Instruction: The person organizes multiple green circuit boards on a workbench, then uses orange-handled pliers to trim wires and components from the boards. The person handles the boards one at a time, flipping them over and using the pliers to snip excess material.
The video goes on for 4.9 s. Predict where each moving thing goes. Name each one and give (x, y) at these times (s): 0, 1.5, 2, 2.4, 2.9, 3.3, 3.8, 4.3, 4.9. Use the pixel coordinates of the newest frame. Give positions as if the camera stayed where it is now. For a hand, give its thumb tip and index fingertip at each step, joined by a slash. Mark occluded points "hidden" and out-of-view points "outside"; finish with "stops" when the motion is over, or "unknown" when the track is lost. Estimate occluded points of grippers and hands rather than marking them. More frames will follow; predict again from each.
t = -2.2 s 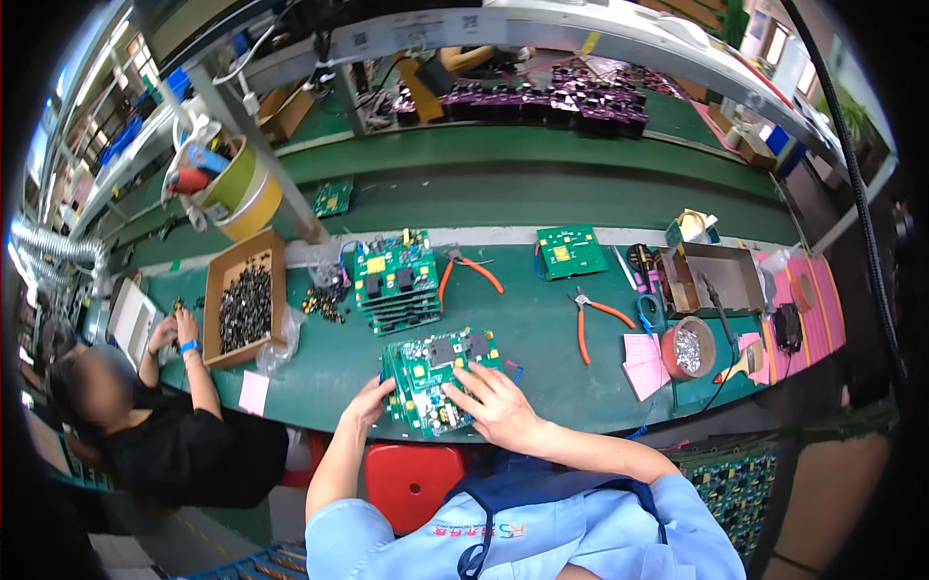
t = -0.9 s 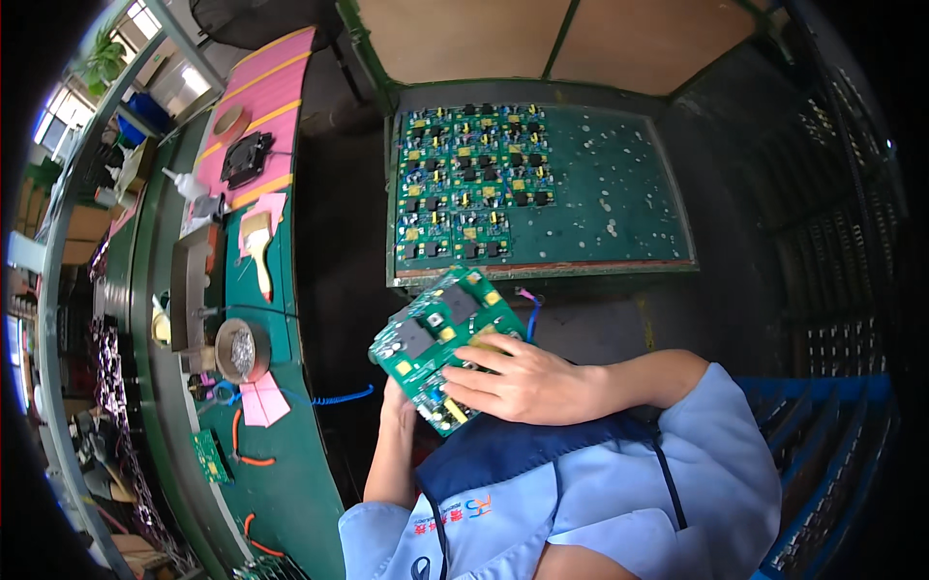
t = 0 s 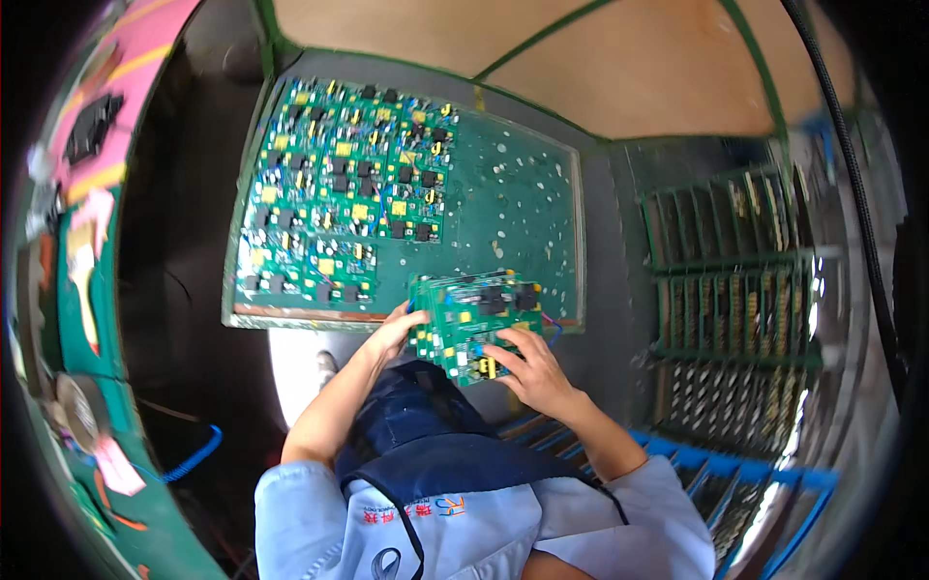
stack of green circuit boards: (473, 325) (513, 253) stops
green circuit board: hidden (495, 140) (471, 133) stops
green circuit board: hidden (530, 259) (532, 262) (437, 188) (471, 180) stops
green circuit board: hidden hidden hidden (527, 238) (524, 255) (529, 253) (532, 170) (518, 148) (520, 147)
green circuit board: hidden hidden hidden hidden hidden hidden (518, 260) (518, 260) (505, 279)
left hand: (429, 317)/(433, 302) (526, 295)/(527, 275) (524, 303)/(528, 276) (436, 227)/(430, 197) (457, 204)/(461, 183) (457, 208)/(457, 188) (456, 204)/(461, 181) (476, 214)/(480, 197) (489, 159)/(480, 139)
right hand: (501, 381)/(487, 350) (493, 166)/(489, 140) (474, 159)/(466, 135) (496, 150)/(494, 128) (536, 290)/(529, 273) (546, 293)/(540, 276) (539, 198)/(535, 184) (523, 173)/(520, 159) (528, 313)/(518, 289)

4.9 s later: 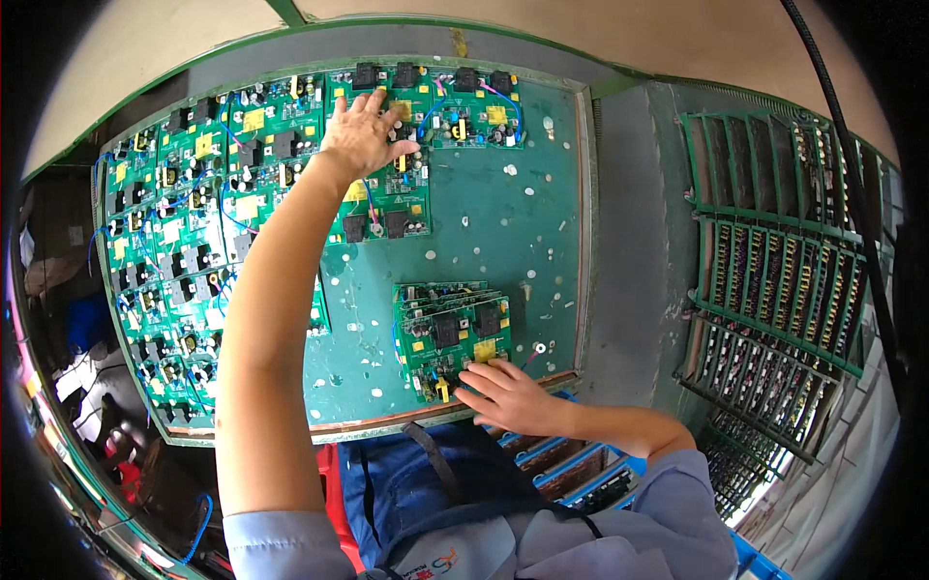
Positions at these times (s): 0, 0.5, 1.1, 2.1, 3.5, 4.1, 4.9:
green circuit board: (457, 349) (457, 345) (592, 166) (549, 121) stops
left hand: (415, 143)/(400, 105) (408, 148)/(388, 104) (407, 145)/(382, 112) (437, 153)/(443, 116) (425, 249)/(434, 203) (391, 187)/(387, 156) (286, 153)/(281, 131)
right hand: (480, 420)/(463, 394) (480, 387)/(464, 371) (594, 224)/(599, 200) (557, 159)/(551, 137) (559, 156)/(556, 135) (488, 148)/(486, 118) (484, 148)/(481, 119)

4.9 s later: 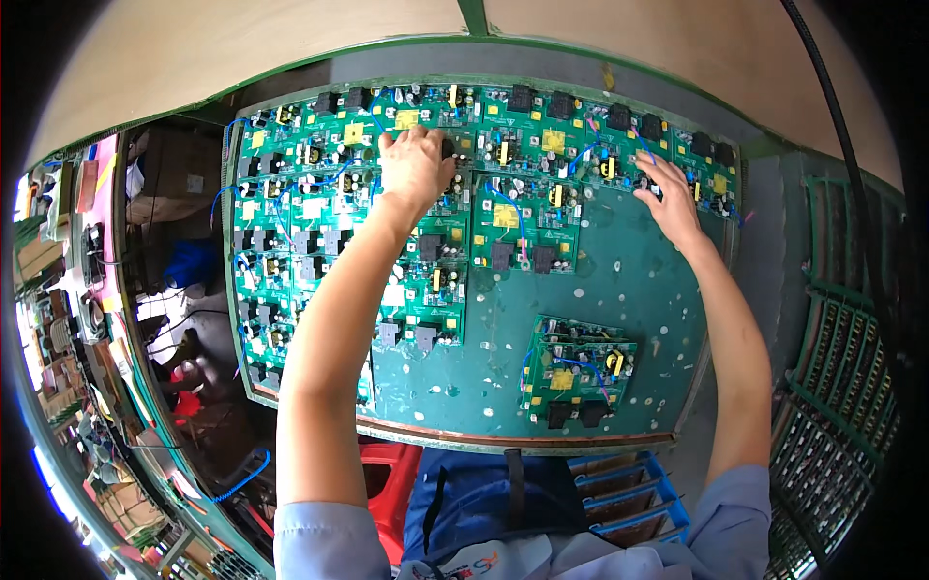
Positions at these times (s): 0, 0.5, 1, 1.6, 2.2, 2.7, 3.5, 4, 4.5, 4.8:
green circuit board: (582, 381) (582, 381) (582, 381) (582, 381) (572, 379) (639, 252) (624, 233) stops
green circuit board: hidden hidden hidden hidden hidden (567, 364) (574, 378) (510, 326) (515, 308) (505, 307)
green circuit board: hidden hidden hidden hidden hidden hidden hidden (581, 366) (695, 279) (695, 249)
left hand: (445, 160)/(440, 137) (498, 161)/(493, 141) (509, 167)/(493, 146) (524, 174)/(521, 141) (516, 383)/(523, 363) (543, 415)/(569, 387) (543, 434)/(570, 409) (489, 380)/(510, 351) (493, 354)/(514, 329) (481, 356)/(500, 326)
right hand: (638, 193)/(639, 164) (702, 217)/(709, 189) (711, 216)/(709, 196) (705, 217)/(709, 195) (572, 426)/(567, 404) (638, 295)/(633, 267) (658, 345)/(665, 336) (591, 414)/(585, 402) (704, 322)/(703, 309) (704, 293)/(704, 277)

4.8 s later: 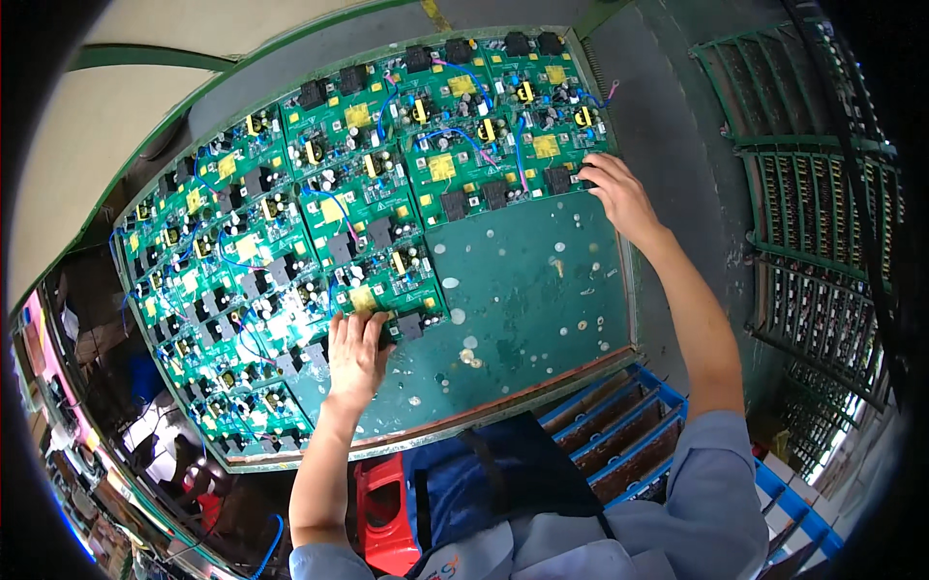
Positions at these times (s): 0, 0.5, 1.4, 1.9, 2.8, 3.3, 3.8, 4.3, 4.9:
green circuit board: (388, 293) (367, 289) stops
green circuit board, solder side up: hidden hidden hidden hidden (175, 572) (175, 572) (158, 521) (221, 570) outside
left hand: (386, 349)/(384, 314) (445, 234)/(445, 195) (434, 233)/(438, 193) (433, 288)/(427, 254) outside outside outside outside outside
right hand: (595, 189)/(585, 173) (591, 189)/(581, 176) (591, 193)/(573, 180) (567, 232)/(564, 211) outside (185, 571)/(186, 566) (163, 520)/(160, 515) (206, 565)/(209, 566) outside

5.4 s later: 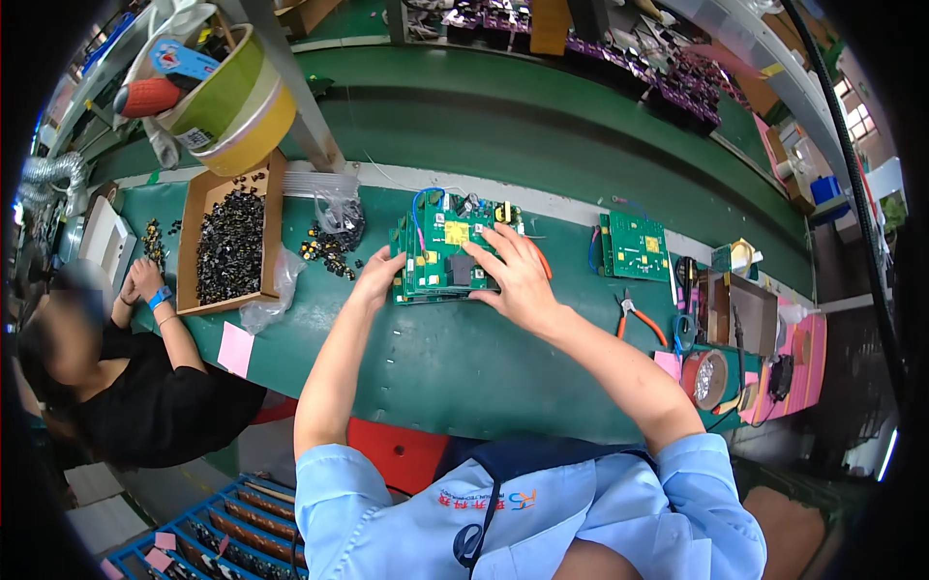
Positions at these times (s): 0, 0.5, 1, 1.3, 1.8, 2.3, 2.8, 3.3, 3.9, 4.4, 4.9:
stack of green circuit boards: (453, 249) (453, 249) (497, 314) (643, 397) (666, 577) outside outside stops
green circuit board: hidden hidden hidden hidden hidden hidden hidden hidden outside outside (623, 559)
right hand: (477, 296)/(467, 247) (475, 293)/(457, 245) (502, 343)/(477, 318) (634, 447)/(646, 434) outside outside outside outside outside outside outside

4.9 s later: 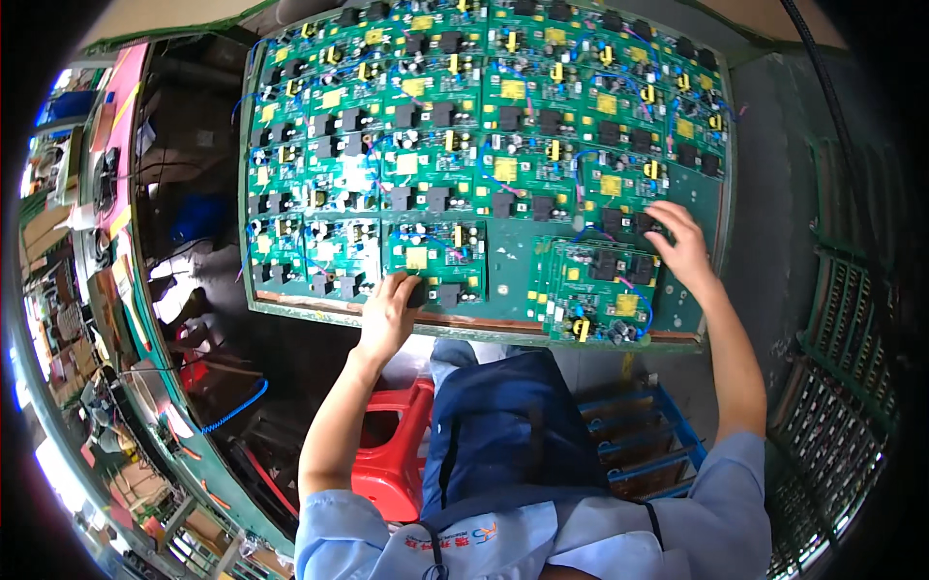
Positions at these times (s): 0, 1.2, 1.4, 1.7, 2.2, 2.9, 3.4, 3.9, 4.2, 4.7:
green circuit board: (602, 296) (707, 223) (688, 214) (683, 222) (695, 218) (686, 210) (694, 211) stops
green circuit board: hidden (597, 288) (597, 288) (597, 288) (597, 288) (597, 288) (597, 288) (630, 292) (674, 302) (676, 291)
left hand: (413, 307)/(414, 279) (569, 348)/(598, 306) (565, 338)/(596, 303) (609, 274)/(618, 244) (598, 229)/(608, 205) (593, 233)/(609, 211) (574, 224)/(583, 208) (533, 302)/(542, 284) (556, 330)/(574, 296) (523, 337)/(538, 307)
right hand: (652, 236)/(652, 210) (717, 267)/(715, 254) (703, 254)/(697, 243) (693, 262)/(688, 251) (702, 261)/(698, 247) (694, 252)/(689, 242) (615, 337)/(621, 306) (633, 344)/(633, 335) (675, 342)/(673, 334) (666, 333)/(675, 319)

